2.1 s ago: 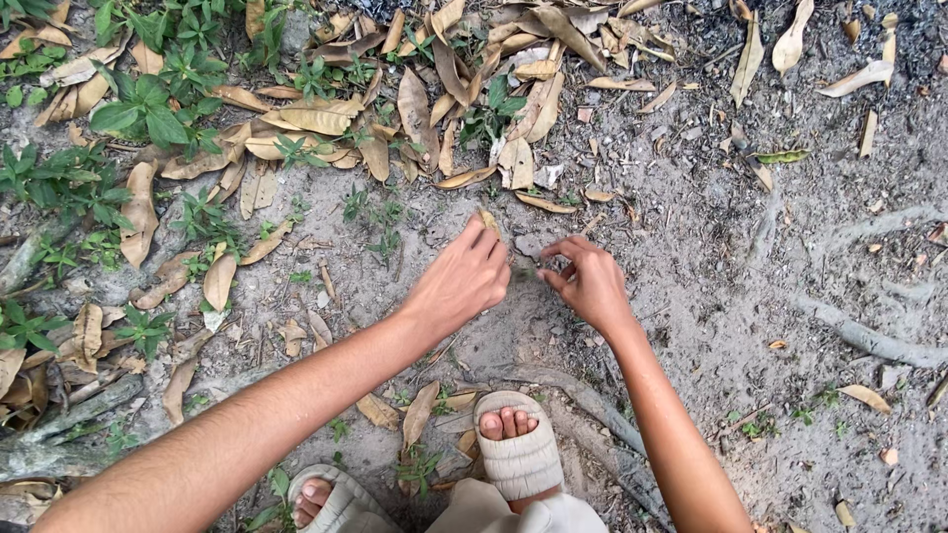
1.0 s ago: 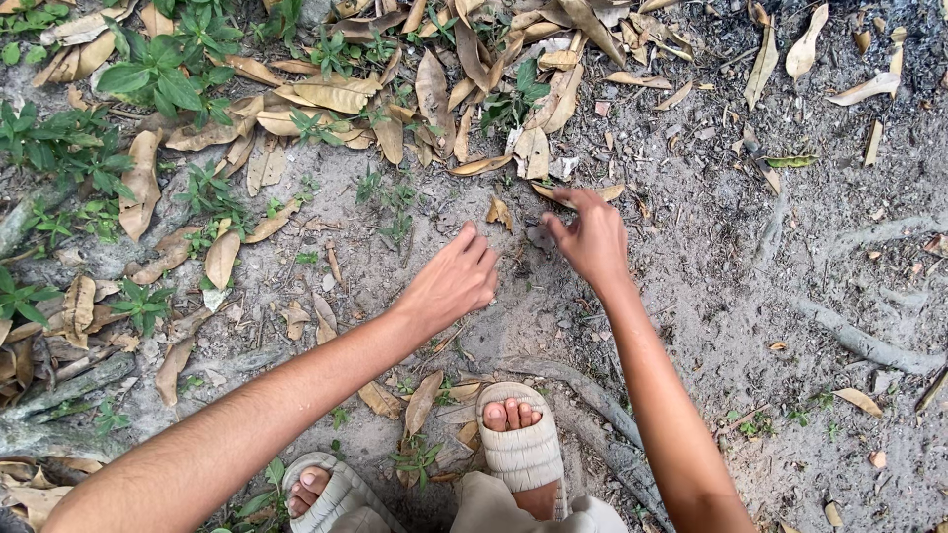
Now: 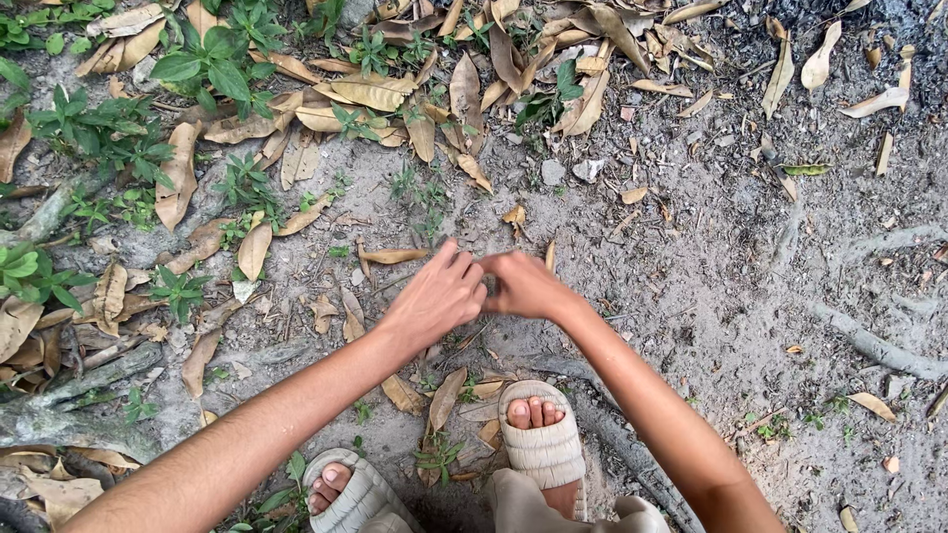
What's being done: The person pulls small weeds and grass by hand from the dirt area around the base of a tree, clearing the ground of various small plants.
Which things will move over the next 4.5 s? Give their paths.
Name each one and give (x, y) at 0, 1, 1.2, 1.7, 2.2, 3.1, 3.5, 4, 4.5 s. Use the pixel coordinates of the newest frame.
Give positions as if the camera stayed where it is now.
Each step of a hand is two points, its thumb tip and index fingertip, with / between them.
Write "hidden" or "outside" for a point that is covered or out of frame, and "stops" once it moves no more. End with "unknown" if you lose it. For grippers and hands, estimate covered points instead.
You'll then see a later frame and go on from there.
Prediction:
dark green broad-leaved weed: (550, 98) (550, 98) (550, 98) (550, 98) (550, 98) (572, 101) (622, 221) (568, 253) (540, 287)
broad pale dry leaf: (501, 228) (390, 377) stops
left hand: (454, 294)/(458, 284) (448, 281)/(447, 276) (449, 279)/(455, 271) (440, 285)/(439, 280) (444, 287)/(450, 277) (453, 284)/(461, 276) stops
right hand: (478, 310)/(478, 287) (541, 234)/(544, 214) (538, 189)/(548, 170) (543, 217)/(540, 212) (575, 173)/(562, 147) (551, 147)/(544, 125) (547, 174)/(563, 155) (561, 175)/(566, 175) (537, 190)/(539, 202)

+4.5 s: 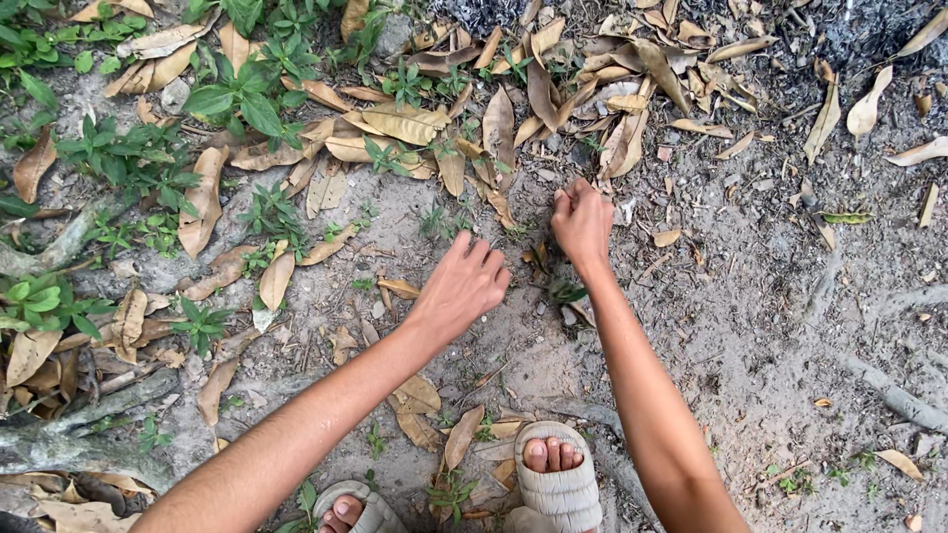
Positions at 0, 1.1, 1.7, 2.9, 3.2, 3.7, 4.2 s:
dark green broad-leaved weed: (566, 289) (623, 179) stops
slender orange-brown dry leaf: (398, 287) (398, 287) (398, 287) (448, 210) stops
wispy small-leaved weed: (441, 224) (486, 146) (503, 201) (523, 196) (534, 220) (576, 273) (575, 222)
left hand: (486, 283)/(483, 275) (437, 242)/(433, 237) (434, 253)/(437, 242) (428, 264)/(434, 251) (438, 276)/(447, 261) (449, 279)/(449, 270) (386, 320)/(385, 317)
right hand: (563, 190)/(564, 203) (482, 195)/(501, 190) (490, 214)/(499, 223) (498, 220)/(495, 219) (506, 252)/(502, 260) (573, 281)/(582, 267) (406, 222)/(401, 188)

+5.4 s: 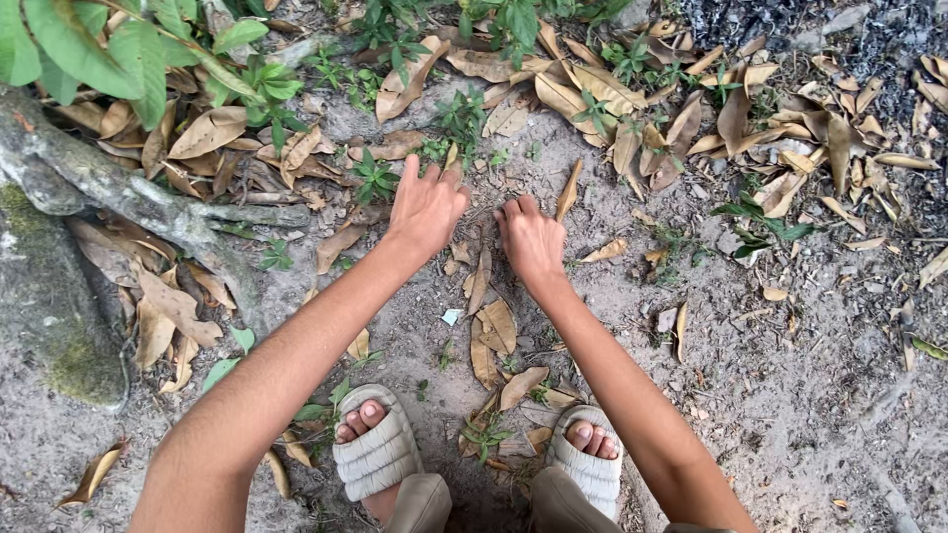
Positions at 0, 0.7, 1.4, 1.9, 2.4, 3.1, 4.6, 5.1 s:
bushy green weed: (462, 117) (462, 117) (462, 117) (462, 117) (462, 117) (462, 117) (462, 117) (487, 136)
left hand: (445, 206)/(455, 197) (442, 212)/(455, 201) (476, 184)/(485, 168) (482, 165)/(478, 149) (489, 161)/(487, 152) (495, 276)/(498, 281) (411, 263)/(412, 252) (438, 264)/(441, 254)
right hand: (499, 209)/(511, 211) (545, 206)/(547, 196) (508, 226)/(519, 224) (511, 221)/(517, 223) (525, 162)/(537, 146) (576, 202)/(571, 194) (543, 240)/(551, 214) (508, 182)/(497, 167)

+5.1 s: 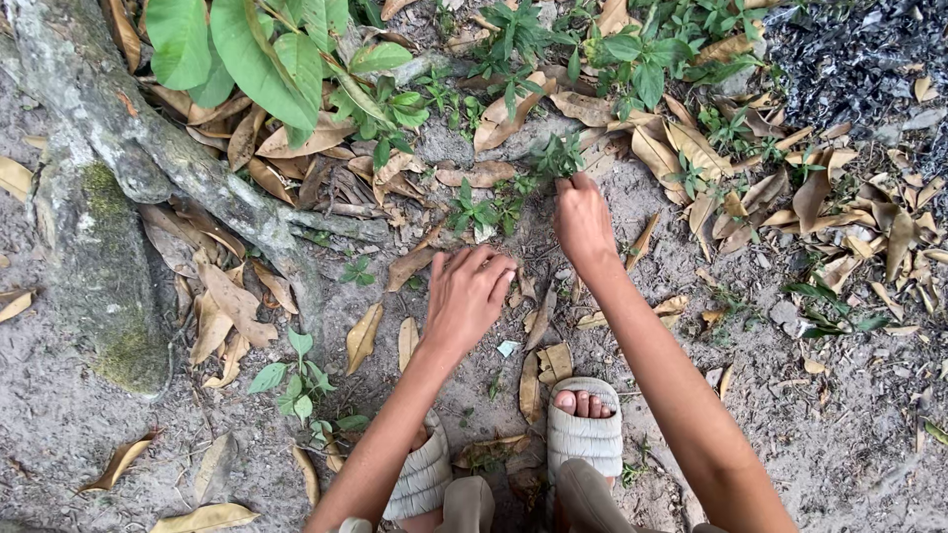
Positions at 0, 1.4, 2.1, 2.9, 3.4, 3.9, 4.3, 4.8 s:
bushy green weed: (558, 157) hidden (540, 305) stops
left hand: (505, 276)/(509, 267) (491, 274)/(493, 266) (497, 272)/(501, 261) (484, 279)/(486, 269) stops
right hand: (572, 206)/(563, 189) (568, 176)/(562, 159) (529, 312)/(530, 287) (542, 190)/(541, 189) (574, 179)/(555, 147) (602, 163)/(586, 147) (592, 243)/(594, 237) (544, 223)/(529, 198)

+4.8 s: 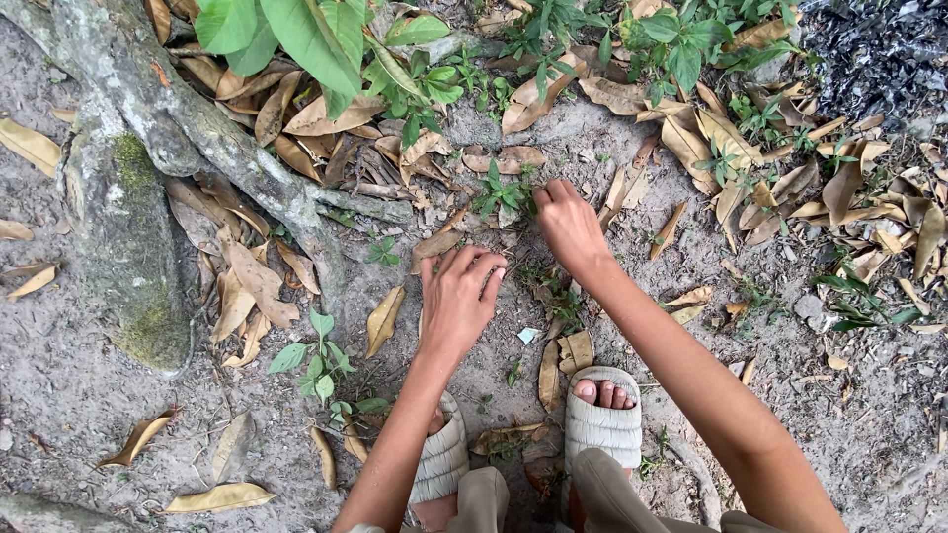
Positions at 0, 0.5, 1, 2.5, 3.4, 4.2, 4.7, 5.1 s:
small light green weed: (526, 190) (525, 179) hidden (625, 207) stops
star-shaped green weed: (498, 192) (498, 192) (498, 192) (498, 192) (498, 192) (540, 176) (548, 235) (554, 281)
left hand: (498, 274)/(499, 265) (507, 276)/(509, 264) (509, 273)/(513, 266) (506, 284)/(507, 274) (494, 283)/(495, 276) (475, 282)/(475, 274) (474, 278)/(474, 269) (474, 277)/(473, 249)
right hand: (555, 216)/(542, 191) (527, 189)/(535, 187) (575, 183)/(578, 163) (510, 187)/(535, 179) (550, 160)/(547, 158) (501, 195)/(512, 197) (514, 209)/(518, 214) (518, 283)/(518, 293)

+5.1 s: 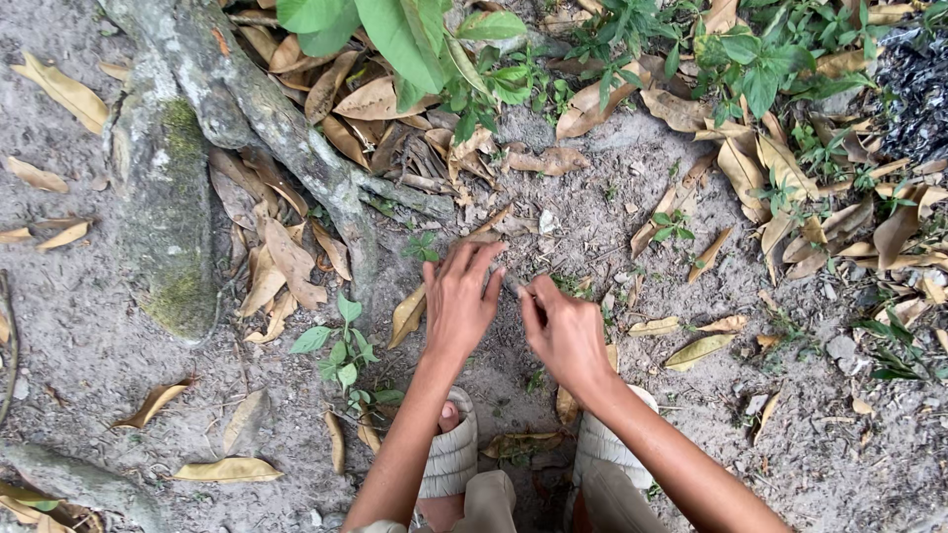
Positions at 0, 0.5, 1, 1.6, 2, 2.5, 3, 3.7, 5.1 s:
star-shaped green weed: (575, 289) (662, 281) (662, 281) (662, 281) (662, 281) (662, 281) (662, 281) (662, 281) hidden
tiny green seedling: (422, 247) (422, 247) (423, 274) (423, 299) (423, 312) (446, 275) (446, 275) (446, 275) hidden
left hand: (495, 275)/(498, 246) (482, 265)/(484, 250) (368, 273)/(366, 256) (354, 282)/(346, 265) (309, 272)/(286, 236) (292, 336)/(281, 355) (312, 234)/(305, 219) (309, 253)/(291, 251) (396, 248)/(388, 241)
right hand: (538, 287)/(537, 297) (532, 280)/(531, 259) (451, 257)/(415, 223) (439, 286)/(439, 294) (430, 305)/(429, 290) (417, 318)/(417, 301) (419, 321)/(419, 307) (426, 324)/(423, 309) (488, 123)/(481, 114)

